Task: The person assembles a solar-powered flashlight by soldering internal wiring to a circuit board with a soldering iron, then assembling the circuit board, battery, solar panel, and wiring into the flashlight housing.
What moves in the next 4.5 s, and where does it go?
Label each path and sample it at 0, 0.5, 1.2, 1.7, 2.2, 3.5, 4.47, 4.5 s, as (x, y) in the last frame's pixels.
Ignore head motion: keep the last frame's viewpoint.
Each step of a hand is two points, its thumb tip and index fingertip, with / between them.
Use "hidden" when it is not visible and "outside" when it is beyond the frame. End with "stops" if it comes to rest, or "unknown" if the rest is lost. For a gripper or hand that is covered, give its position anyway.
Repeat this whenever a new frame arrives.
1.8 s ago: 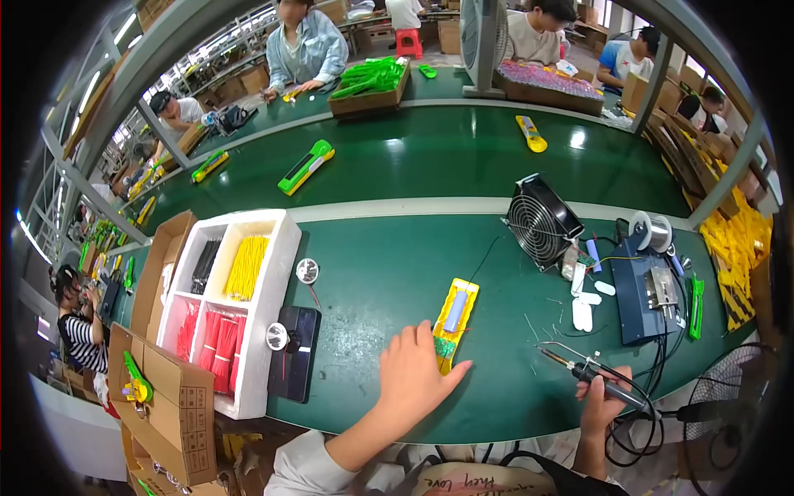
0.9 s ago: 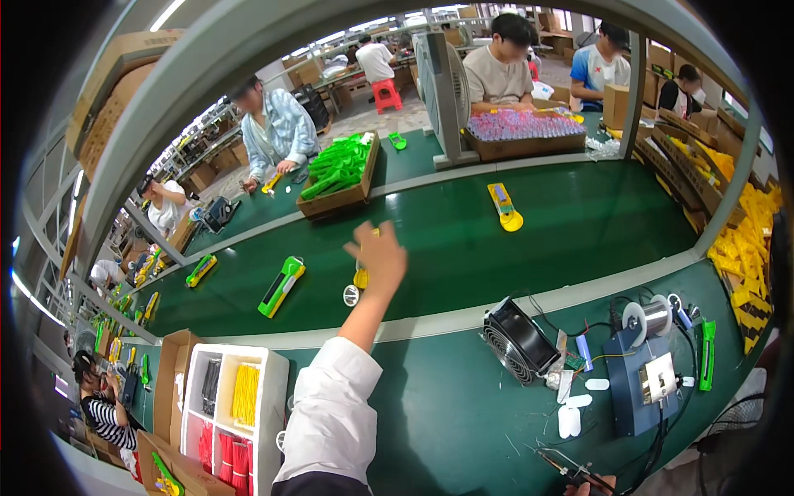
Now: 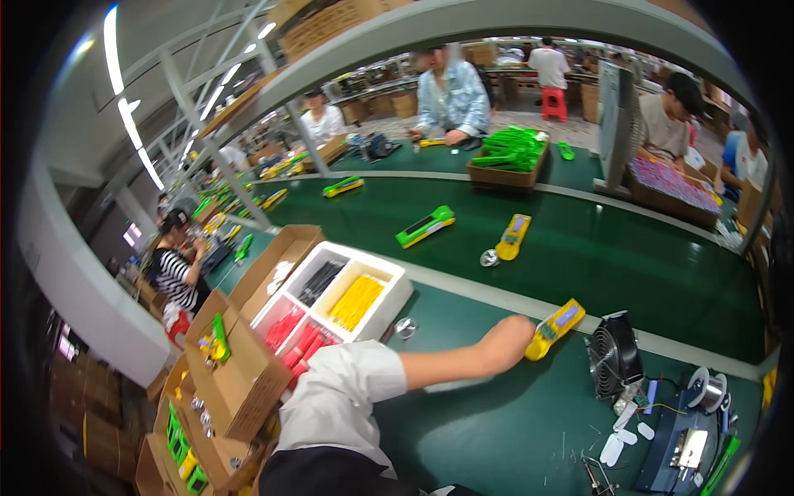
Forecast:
yellow flashlight housing with battery and circuit board: (555, 330) (484, 403) (496, 399) (486, 403) stops
soldering iron with solder feed tube: (598, 484) (601, 479) (611, 473) (645, 469) (622, 471) (605, 480) (524, 466) (524, 466)
silver LED reflector with wires: (371, 357) (371, 357) (371, 357) (371, 357) hidden (428, 442) (442, 434) (441, 434)
left hand: (526, 339)/(521, 340) (468, 417)/(467, 404) (491, 432)/(498, 427) (478, 446)/(482, 433) (403, 339)/(398, 342) (448, 443)/(445, 442) (463, 433)/(458, 434) (463, 433)/(458, 434)
right hand: outside (609, 489)/(612, 488) (618, 486)/(609, 490) (645, 467)/(647, 468) (628, 473)/(631, 470) (605, 477)/(616, 478) (517, 467)/(545, 468) (518, 466)/(545, 468)

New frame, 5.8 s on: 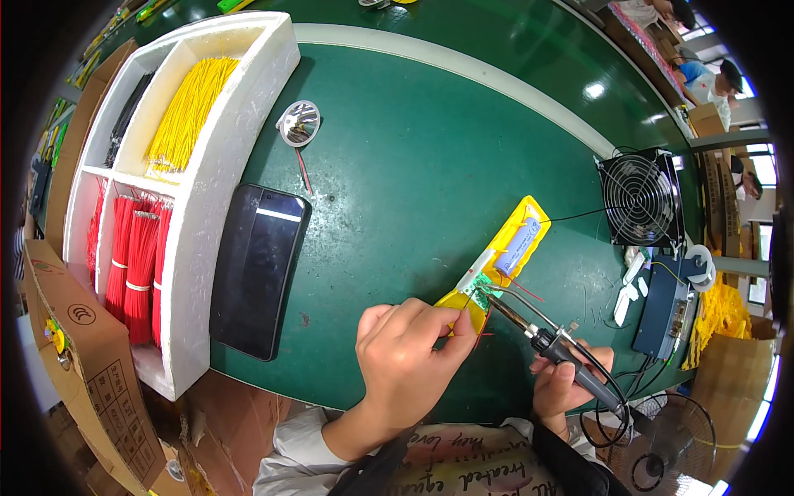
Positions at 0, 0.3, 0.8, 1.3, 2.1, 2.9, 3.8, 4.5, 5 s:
soldering iron with solder feed tube: (558, 352) (558, 352) (557, 352) (558, 352) (585, 374) (587, 371) (600, 353) (612, 380) (567, 387)
silver LED reflector with wires: (440, 341) (439, 341) (439, 341) hidden hidden (400, 335) (403, 327) (421, 349) hidden

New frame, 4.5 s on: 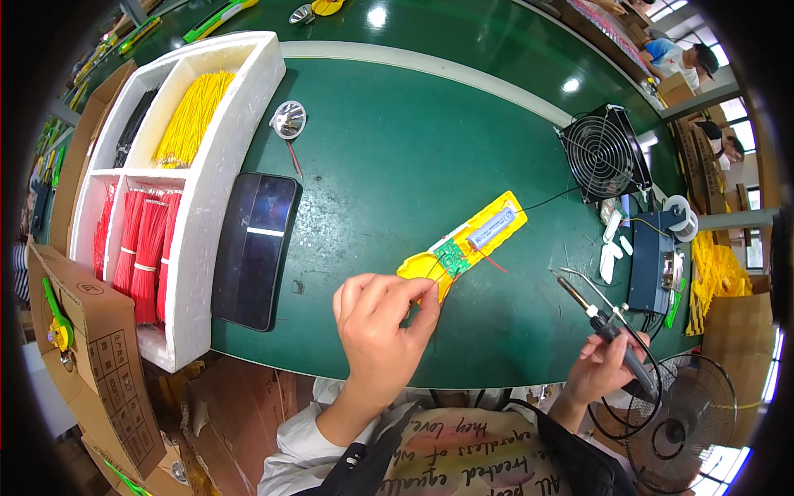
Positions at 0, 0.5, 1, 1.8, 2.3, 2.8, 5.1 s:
soldering iron with solder feed tube: (609, 334) (560, 335) (544, 326) (544, 326) (539, 323) (552, 328) (559, 308)
right hand: (623, 332)/(620, 328) (574, 347)/(581, 331) (552, 332)/(563, 319) (554, 334)/(567, 321) (544, 327)/(557, 318) (558, 334)/(570, 322) (568, 306)/(582, 304)

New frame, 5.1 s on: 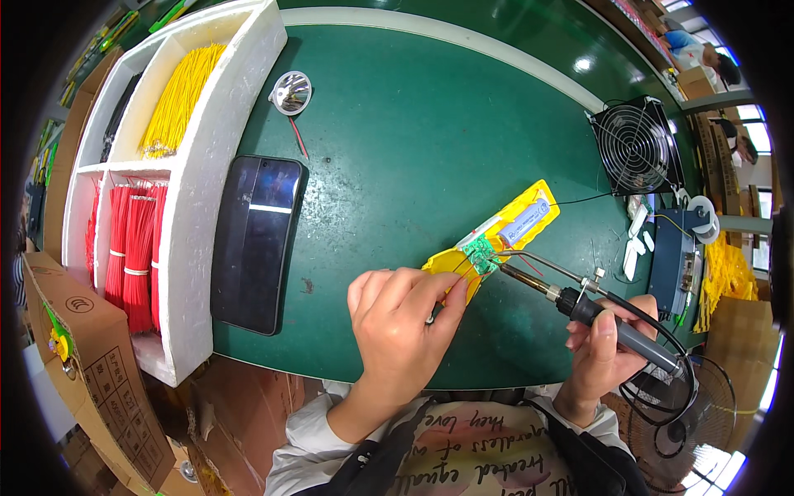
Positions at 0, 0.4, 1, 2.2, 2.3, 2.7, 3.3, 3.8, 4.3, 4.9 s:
yellow flashlight housing with battery and circuit board: (494, 242) (494, 242) (494, 242) (494, 242) (494, 242) (494, 242) (494, 242) (492, 237) (512, 245) (472, 294)
soldering iron with solder feed tube: (589, 312) (579, 309) (582, 306) (574, 320) (577, 321) (590, 323) (598, 333) (605, 341) (618, 337) (644, 331)
silver LED reflector with wires: (433, 312) (433, 313) (433, 313) (431, 315) (431, 315) (431, 314) (427, 313) (420, 304) (419, 300) (471, 173)
right hand: (600, 314)/(612, 310) (591, 309)/(599, 306) (595, 300)/(605, 302) (583, 323)/(596, 311) unknown

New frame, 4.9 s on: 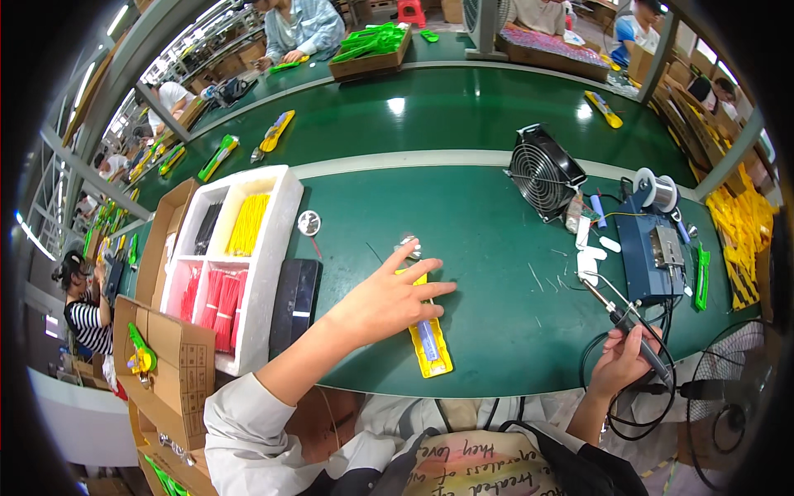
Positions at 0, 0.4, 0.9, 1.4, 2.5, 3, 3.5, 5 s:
yellow flashlight housing with battery and circuit board: (424, 322) (416, 317) (391, 328) (387, 326) (387, 327) (387, 327) (387, 326) (380, 325)
soldering iron with solder feed tube: (627, 325) (608, 315) (609, 318) (602, 313) (481, 332) (481, 333) (482, 332) (583, 278)
silver LED reflector with wires: (411, 248) (410, 248) (426, 280) stops
left hand: (409, 311)/(434, 307) (427, 339)/(393, 311) (377, 363)/(376, 329) (382, 344)/(378, 339) (396, 354)/(391, 346) (396, 354)/(390, 346) (396, 354)/(390, 346) (363, 343)/(364, 332)
right hand: (638, 327)/(637, 324) (617, 314)/(621, 310) (615, 312)/(620, 316) (611, 305)/(617, 307) (479, 333)/(502, 318) (478, 332)/(502, 318) (478, 335)/(502, 318) (586, 271)/(594, 271)

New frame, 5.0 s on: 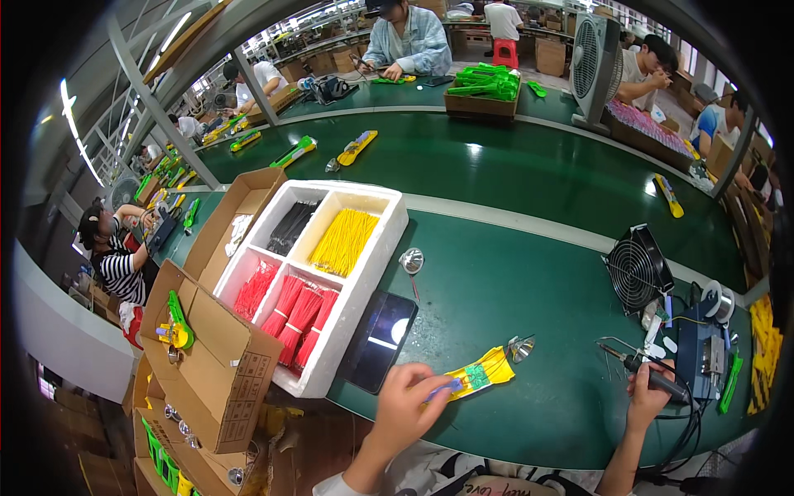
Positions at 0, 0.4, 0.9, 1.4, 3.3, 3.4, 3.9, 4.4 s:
soldering iron with solder feed tube: (641, 368) (642, 364) (597, 386) (566, 390) (567, 391) (576, 390) (600, 381) (601, 384)
left hand: (438, 390)/(444, 380) (440, 415)/(450, 409) (465, 399)/(466, 391) (470, 405)/(469, 392) unknown
right hand: (645, 363)/(651, 364) (648, 359)/(652, 361) (600, 383)/(616, 376) (567, 387)/(584, 379) (566, 393)/(585, 380) (574, 391)/(594, 377) (605, 380)/(621, 369) (610, 382)/(624, 373)

